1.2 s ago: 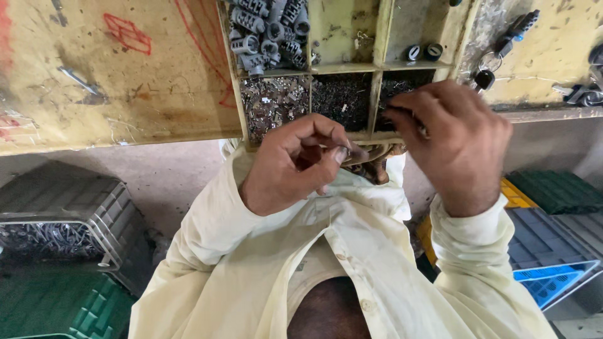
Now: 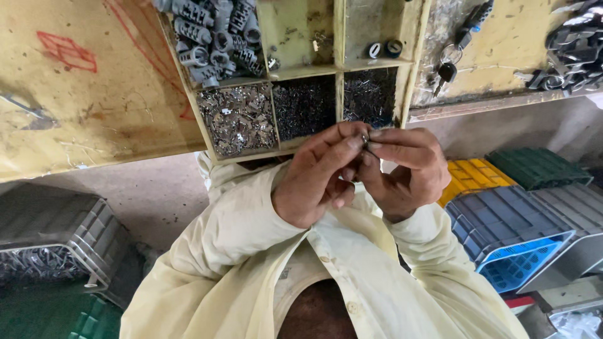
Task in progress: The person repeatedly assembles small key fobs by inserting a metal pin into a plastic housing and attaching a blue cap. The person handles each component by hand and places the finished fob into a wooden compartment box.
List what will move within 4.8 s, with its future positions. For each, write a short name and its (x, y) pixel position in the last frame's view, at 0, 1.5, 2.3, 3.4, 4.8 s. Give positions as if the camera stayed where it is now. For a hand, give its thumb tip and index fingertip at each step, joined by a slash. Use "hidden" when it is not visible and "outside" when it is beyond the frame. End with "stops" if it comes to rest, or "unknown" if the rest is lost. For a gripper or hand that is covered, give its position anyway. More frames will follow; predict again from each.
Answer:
gray plastic lock cylinder: hidden (241, 85) (291, 154) (302, 145) (317, 179)
small metal shutter with pin: (365, 139) (217, 156) (281, 159) hidden hidden
left hand: (354, 141)/(369, 137) (219, 165)/(208, 150) (285, 172)/(264, 156) (299, 167)/(307, 140) (317, 200)/(327, 172)
right hand: (369, 143)/(384, 146) (257, 98)/(258, 76) (299, 155)/(295, 154) (382, 34)/(379, 19) (341, 183)/(346, 160)

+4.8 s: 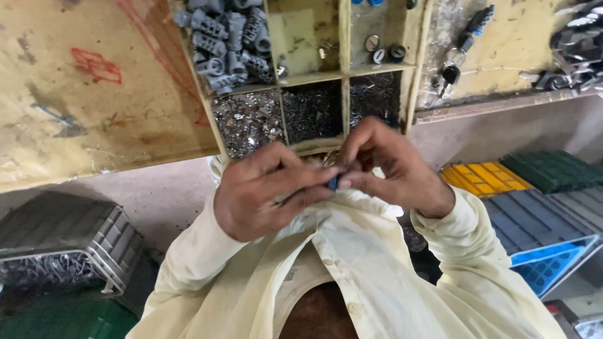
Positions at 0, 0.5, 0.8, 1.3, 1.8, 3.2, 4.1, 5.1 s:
gray plastic lock cylinder: (324, 179) (377, 165) (371, 175) (330, 179) hidden hidden hidden hidden
blue cap: (334, 182) (390, 168) (377, 180) (335, 185) hidden hidden hidden hidden
black keys on a ring with lock cylinder: (461, 53) (474, 54) (384, 153) (320, 160) hidden hidden hidden hidden
small metal shutter with pin: hidden hidden hidden hidden (338, 189) (348, 120) (321, 144) hidden
left hand: (325, 199)/(334, 171) (378, 182)/(388, 156) (363, 183)/(375, 163) (323, 175)/(330, 168) (263, 182)/(257, 171) (285, 211)/(295, 194) (318, 150)/(326, 132) (310, 161)/(316, 144)
right hand: (348, 183)/(352, 160) (469, 84)/(493, 61) (416, 170)/(436, 146) (350, 195)/(365, 166) (350, 104)/(376, 46) (323, 142)/(331, 129) (352, 134)/(343, 136) (347, 125)/(365, 118)

